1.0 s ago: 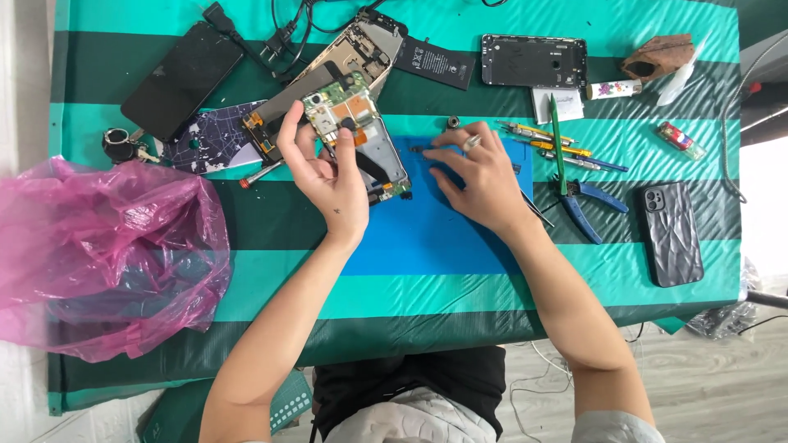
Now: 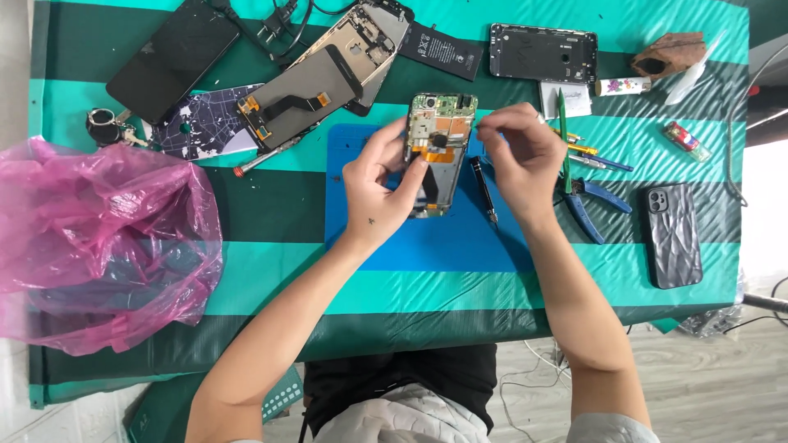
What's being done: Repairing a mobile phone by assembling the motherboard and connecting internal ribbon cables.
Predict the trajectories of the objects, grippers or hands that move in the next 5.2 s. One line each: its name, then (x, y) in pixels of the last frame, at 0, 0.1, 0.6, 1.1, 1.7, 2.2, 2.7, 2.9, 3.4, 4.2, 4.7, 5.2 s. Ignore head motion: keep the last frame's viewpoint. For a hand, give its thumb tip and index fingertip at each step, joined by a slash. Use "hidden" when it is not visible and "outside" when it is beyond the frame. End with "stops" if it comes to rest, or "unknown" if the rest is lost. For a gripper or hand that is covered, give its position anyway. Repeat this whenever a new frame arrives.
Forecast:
opened phone chassis with motherboard: (437, 155) (439, 156) (454, 178) (460, 173) (443, 172) (436, 171) (324, 103) (320, 110) (353, 121) (428, 186) stops
small dark camera module: (421, 139) (421, 139) (421, 139) (421, 139) (421, 139) (421, 139) (421, 139) (421, 139) (422, 140) (485, 129) (492, 140) (488, 145)
tiny phone component with flex connector: (478, 126) (491, 120) (501, 116) (518, 104) (499, 107) (480, 134) hidden hidden hidden hidden hidden hidden
left hand: (422, 158)/(409, 112) (425, 157)/(417, 114) (448, 197)/(452, 120) (452, 188)/(448, 125) (440, 185)/(426, 108) (434, 176)/(416, 105) (292, 102)/(279, 42) (293, 97)/(275, 37) (337, 104)/(324, 45) (438, 186)/(442, 112) stops
right hand: (483, 125)/(482, 118) (495, 118)/(495, 109) (502, 113)/(509, 102) (513, 111)/(524, 92) (508, 103)/(516, 101) (470, 138)/(477, 137) (450, 148)/(451, 146) (441, 151)/(435, 142) (424, 144)/(423, 140) (488, 135)/(498, 114) (478, 151)/(502, 116) (477, 157)/(510, 113)

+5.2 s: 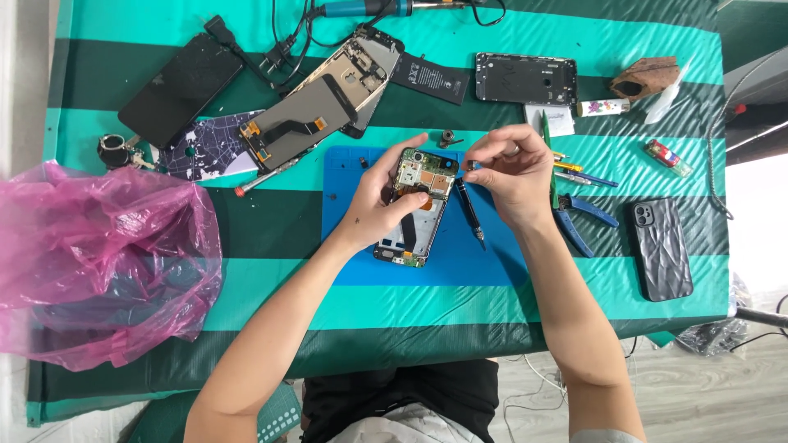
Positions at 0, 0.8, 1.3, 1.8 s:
small dark camera module: (473, 165) (457, 168) stops
right hand: (463, 177)/(492, 135) (450, 180)/(468, 154) (451, 172)/(464, 151) (459, 171)/(470, 150)

